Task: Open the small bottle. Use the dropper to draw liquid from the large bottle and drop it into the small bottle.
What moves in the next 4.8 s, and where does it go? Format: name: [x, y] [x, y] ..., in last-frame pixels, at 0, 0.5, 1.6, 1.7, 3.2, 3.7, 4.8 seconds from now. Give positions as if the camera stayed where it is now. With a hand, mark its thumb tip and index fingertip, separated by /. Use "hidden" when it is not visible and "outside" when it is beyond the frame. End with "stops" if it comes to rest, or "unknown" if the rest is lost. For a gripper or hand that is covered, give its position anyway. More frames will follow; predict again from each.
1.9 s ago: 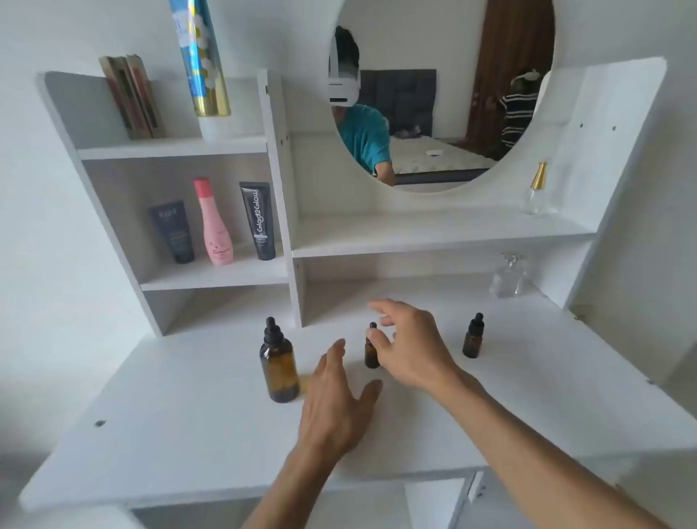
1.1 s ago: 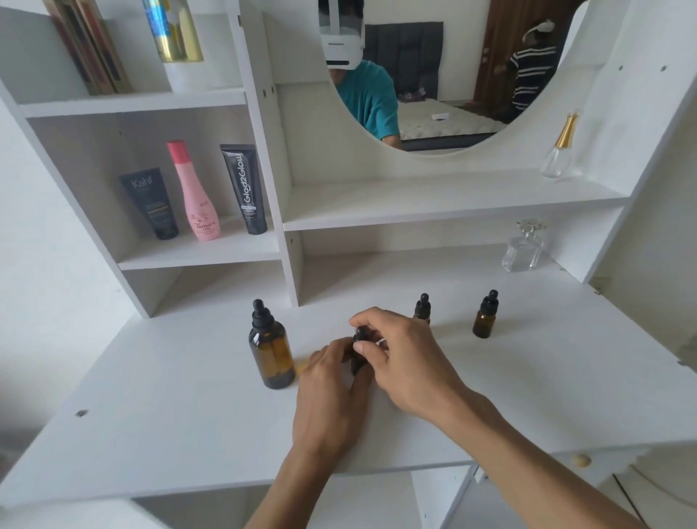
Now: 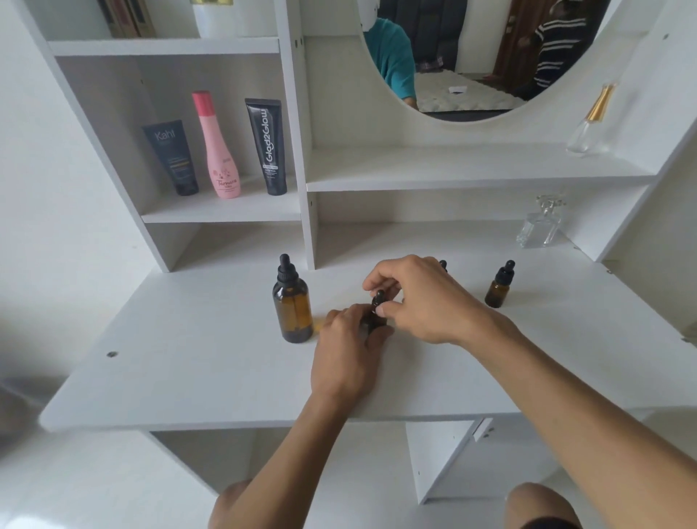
small black dropper cap: [379, 300] [378, 300] [381, 292] [384, 280] [410, 316] [410, 317] hidden
left hand: [386, 322]/[381, 315] [385, 323]/[380, 316] [386, 322]/[380, 316] [386, 322]/[379, 311] [386, 322]/[372, 306] [371, 341]/[355, 314] [306, 314]/[287, 288]
right hand: [379, 306]/[365, 289] [380, 307]/[364, 282] [370, 304]/[365, 287] [372, 288]/[369, 273] [401, 317]/[409, 285] [400, 315]/[413, 275] [281, 281]/[287, 270]

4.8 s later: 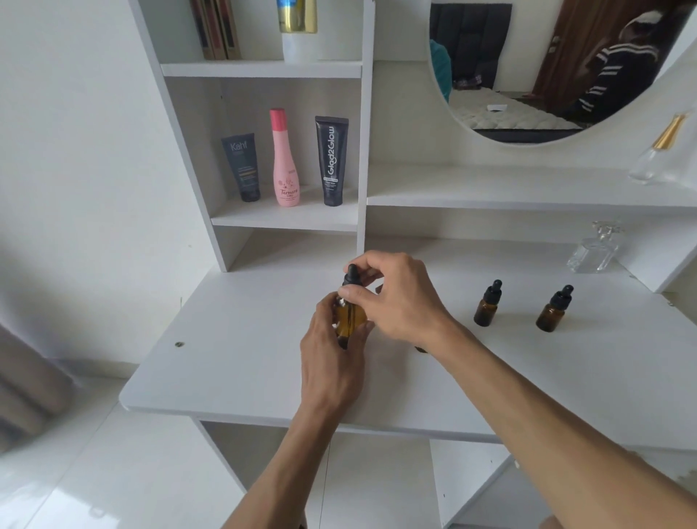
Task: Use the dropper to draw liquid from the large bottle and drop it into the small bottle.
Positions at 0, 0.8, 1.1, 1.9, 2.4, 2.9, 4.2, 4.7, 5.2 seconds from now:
large black dropper cap with glass pipette: [352, 278] [354, 277] [353, 276] [352, 275] [353, 273] [353, 265] [356, 256] [369, 224] [442, 216]
right hand: [343, 289]/[349, 278] [341, 285]/[340, 263] [342, 284]/[341, 254] [339, 284]/[346, 261] [342, 281]/[345, 262] [345, 280]/[344, 260] [346, 235]/[353, 250] [365, 198]/[366, 206] [443, 187]/[442, 198]

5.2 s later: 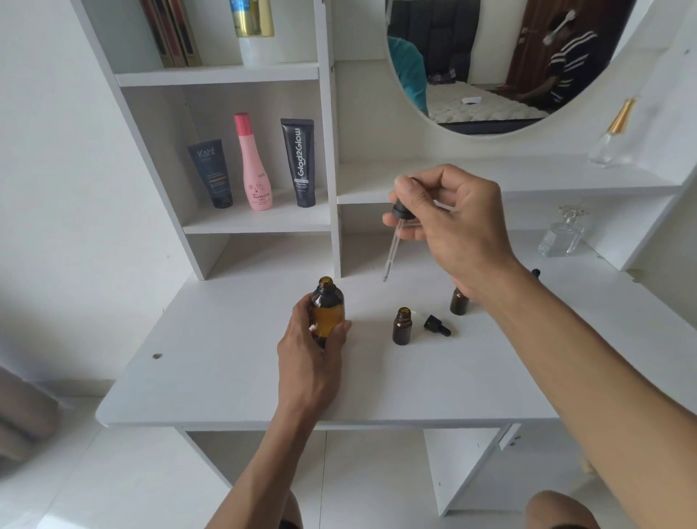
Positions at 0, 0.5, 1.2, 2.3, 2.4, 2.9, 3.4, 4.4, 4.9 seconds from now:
large black dropper cap with glass pipette: [403, 209] [419, 243] [414, 253] [413, 249] [412, 249] [410, 252] [346, 203] [325, 239] [324, 248]
right hand: [401, 182]/[401, 192] [415, 219]/[416, 228] [407, 228]/[408, 238] [404, 223]/[409, 237] [404, 223]/[409, 238] [403, 225]/[407, 238] [340, 173]/[347, 185] [313, 212]/[322, 229] [311, 222]/[322, 238]

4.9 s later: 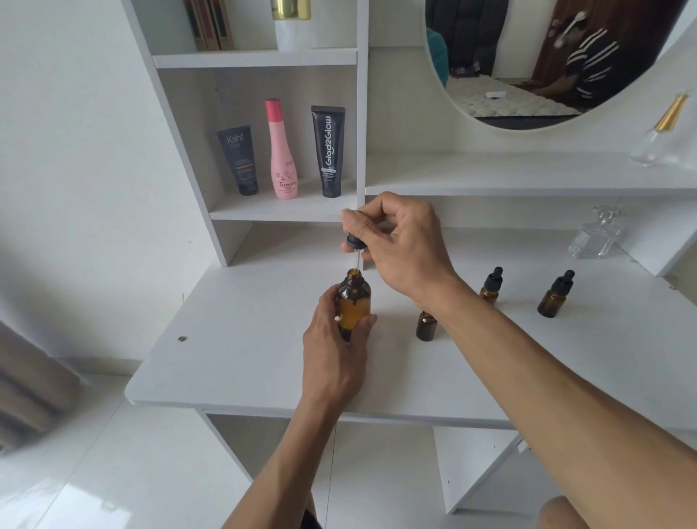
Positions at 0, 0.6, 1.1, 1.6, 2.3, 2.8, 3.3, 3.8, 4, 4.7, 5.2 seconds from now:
large black dropper cap with glass pipette: [356, 239] [366, 218] [420, 198] [465, 235] [455, 246] [453, 248] [449, 249] [451, 240] [436, 214] [372, 205] [359, 228]
right hand: [345, 212]/[355, 229] [360, 192]/[365, 202] [420, 166]/[419, 180] [463, 206]/[465, 217] [451, 220]/[453, 233] [447, 222]/[450, 237] [443, 222]/[447, 238] [446, 211]/[449, 228] [435, 183]/[437, 197] [365, 176]/[371, 191] [349, 199]/[356, 216]

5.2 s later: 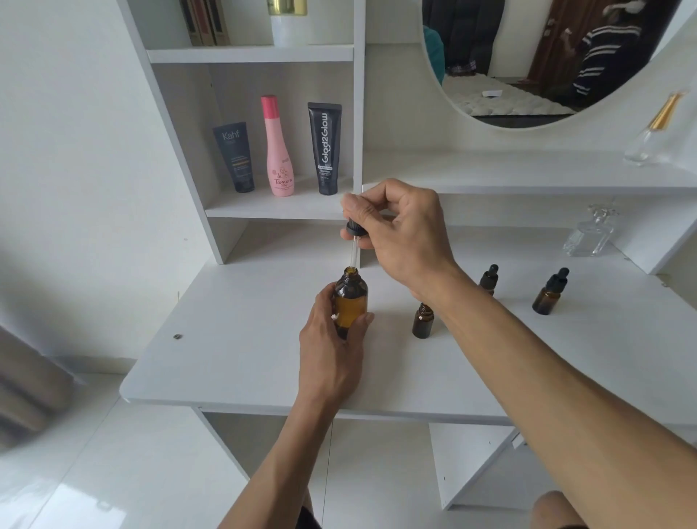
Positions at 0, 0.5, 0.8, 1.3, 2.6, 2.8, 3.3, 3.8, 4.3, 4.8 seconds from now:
large black dropper cap with glass pipette: [356, 226] [354, 238] [354, 237] [384, 194] [446, 247] [445, 248] [445, 249] [446, 247] [445, 243] [440, 221]
right hand: [346, 196]/[353, 213] [342, 210]/[353, 230] [343, 209]/[352, 226] [379, 162]/[386, 176] [441, 219]/[445, 234] [439, 221]/[444, 236] [438, 220]/[444, 236] [437, 217]/[443, 236] [438, 212]/[443, 231] [436, 189]/[441, 203]

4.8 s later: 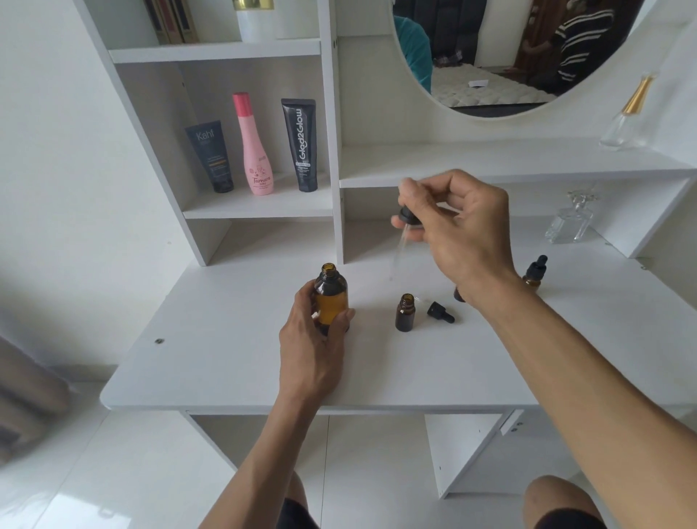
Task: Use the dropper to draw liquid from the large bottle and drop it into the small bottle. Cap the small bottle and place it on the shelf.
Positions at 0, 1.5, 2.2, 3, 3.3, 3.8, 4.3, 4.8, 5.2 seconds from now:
small black dropper cap: [439, 312] [439, 312] [441, 312] [442, 312] [444, 311] [453, 270] [417, 283] [412, 295] [412, 295]
large black dropper cap with glass pipette: [411, 214] [329, 267] stops
left hand: [346, 311]/[325, 283] [345, 311]/[328, 284] [353, 311]/[325, 281] [423, 320]/[390, 285] [416, 319]/[399, 297] [415, 318]/[404, 306] stops
right hand: [405, 181]/[411, 195] [310, 253]/[325, 257] [343, 236]/[360, 243] [429, 309]/[438, 290] [428, 315]/[432, 298] [433, 274]/[429, 268] [411, 294]/[402, 272] [410, 304]/[396, 286] [405, 304]/[397, 285]

